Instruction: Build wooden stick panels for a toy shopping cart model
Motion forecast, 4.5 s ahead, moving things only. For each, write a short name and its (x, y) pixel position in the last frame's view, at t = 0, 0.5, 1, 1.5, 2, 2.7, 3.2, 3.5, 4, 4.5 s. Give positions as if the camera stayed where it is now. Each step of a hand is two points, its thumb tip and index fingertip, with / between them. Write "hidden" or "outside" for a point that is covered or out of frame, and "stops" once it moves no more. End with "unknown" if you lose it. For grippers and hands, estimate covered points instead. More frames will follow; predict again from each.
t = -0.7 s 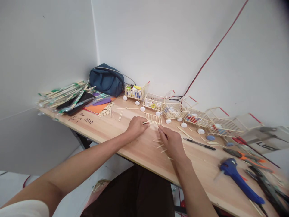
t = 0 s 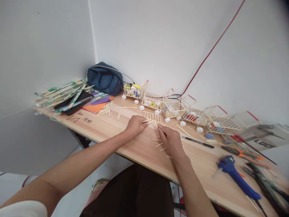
L-shaped wooden stick frame: (152, 122) (153, 121) (153, 121) (155, 121) (152, 118) (146, 124) (141, 127) stops
long wooden stick: (145, 121) (144, 121) (145, 121) (144, 120) (142, 118) (137, 115) (133, 132) (142, 131) (152, 134) (153, 138)
left hand: (148, 124)/(142, 128) (148, 123)/(142, 127) (149, 123)/(144, 127) (148, 122)/(146, 127) (147, 121)/(146, 123) (145, 118)/(144, 117) (141, 118)/(143, 122) (145, 120)/(144, 124) (157, 127)/(152, 126) (147, 118)/(148, 120)
right hand: (159, 129)/(155, 125) (159, 128)/(155, 124) (160, 127)/(158, 123) (173, 122)/(164, 124) (164, 124)/(161, 125) (160, 128)/(159, 131) (156, 126)/(155, 129) (154, 124)/(153, 126) (153, 135)/(153, 139) (153, 136)/(155, 144)

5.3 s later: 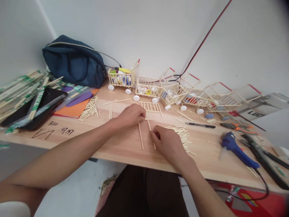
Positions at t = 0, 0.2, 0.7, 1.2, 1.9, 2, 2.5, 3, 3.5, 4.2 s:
left hand: (141, 118)/(143, 120) (142, 115)/(143, 119) (139, 111)/(142, 114) (141, 114)/(141, 118) (141, 116)/(145, 119) (141, 117)/(145, 119) (143, 118)/(147, 121) (143, 118)/(147, 120) (143, 118)/(146, 120) (142, 113)/(144, 116)
right hand: (153, 133)/(156, 139) (154, 133)/(157, 139) (155, 132)/(157, 139) (155, 132)/(157, 138) (155, 131)/(157, 138) (155, 132)/(157, 138) (155, 132)/(156, 137) (155, 132)/(156, 137) (164, 127)/(164, 130) (166, 126)/(165, 128)

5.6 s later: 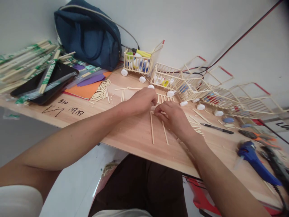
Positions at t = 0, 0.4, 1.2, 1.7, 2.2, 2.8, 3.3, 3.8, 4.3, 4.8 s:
short wooden stick: (154, 113) (154, 113) (157, 114) (157, 114) (158, 115) (159, 115) (159, 115) (158, 115) (160, 115) (162, 115)
left hand: (151, 103)/(154, 106) (150, 104)/(154, 107) (151, 103)/(155, 107) (156, 107)/(158, 111) (159, 110)/(160, 114) (159, 109)/(160, 114) (157, 109)/(161, 113) (158, 110)/(161, 113) (160, 108)/(161, 112) (161, 115)/(159, 116)
right hand: (157, 112)/(156, 114) (155, 112)/(155, 114) (173, 115)/(171, 115) (164, 124)/(169, 128) (167, 125)/(169, 129) stops

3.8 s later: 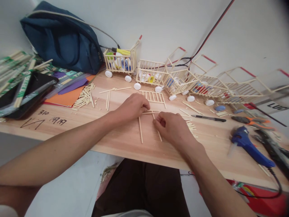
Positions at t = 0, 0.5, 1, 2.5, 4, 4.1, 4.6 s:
left hand: (145, 108)/(149, 111) (146, 106)/(148, 110) (148, 113)/(147, 115) (144, 111)/(144, 114) (143, 109)/(148, 111) (144, 109)/(148, 111) (147, 108)/(151, 112)

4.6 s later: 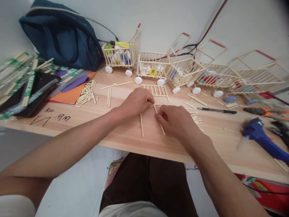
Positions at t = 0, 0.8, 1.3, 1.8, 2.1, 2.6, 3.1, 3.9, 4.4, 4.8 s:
left hand: (149, 102)/(153, 106) (148, 103)/(152, 105) (150, 103)/(152, 105) (150, 103)/(152, 106) (150, 103)/(152, 106) (150, 103)/(152, 106) (150, 100)/(152, 103) (144, 105)/(145, 108) (144, 104)/(144, 106) (143, 94)/(142, 97)

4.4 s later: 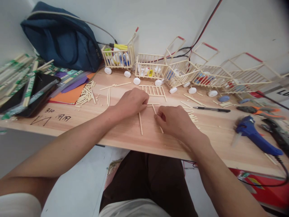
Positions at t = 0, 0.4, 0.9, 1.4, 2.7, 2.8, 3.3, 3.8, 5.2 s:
long wooden stick: (158, 119) (158, 119) (160, 120) (166, 132) (170, 159) (169, 158) (180, 155) (184, 148) (179, 144)
blue hot glue gun: (248, 128) (248, 128) (248, 128) (248, 128) (245, 127) (246, 126) outside outside (273, 163)
left hand: (142, 104)/(143, 106) (142, 94)/(140, 96) (141, 87)/(140, 88) (167, 126)/(165, 124) (178, 154)/(171, 155) (176, 153)/(171, 154) (186, 154)/(181, 158) (191, 150)/(186, 146) (183, 148)/(180, 144)
right hand: (159, 115)/(161, 119) (160, 115)/(162, 120) (163, 118)/(165, 123) (169, 129)/(169, 135) (248, 133)/(252, 129) (247, 132)/(252, 128) outside/(284, 147) outside/(256, 185) (279, 186)/(249, 192)

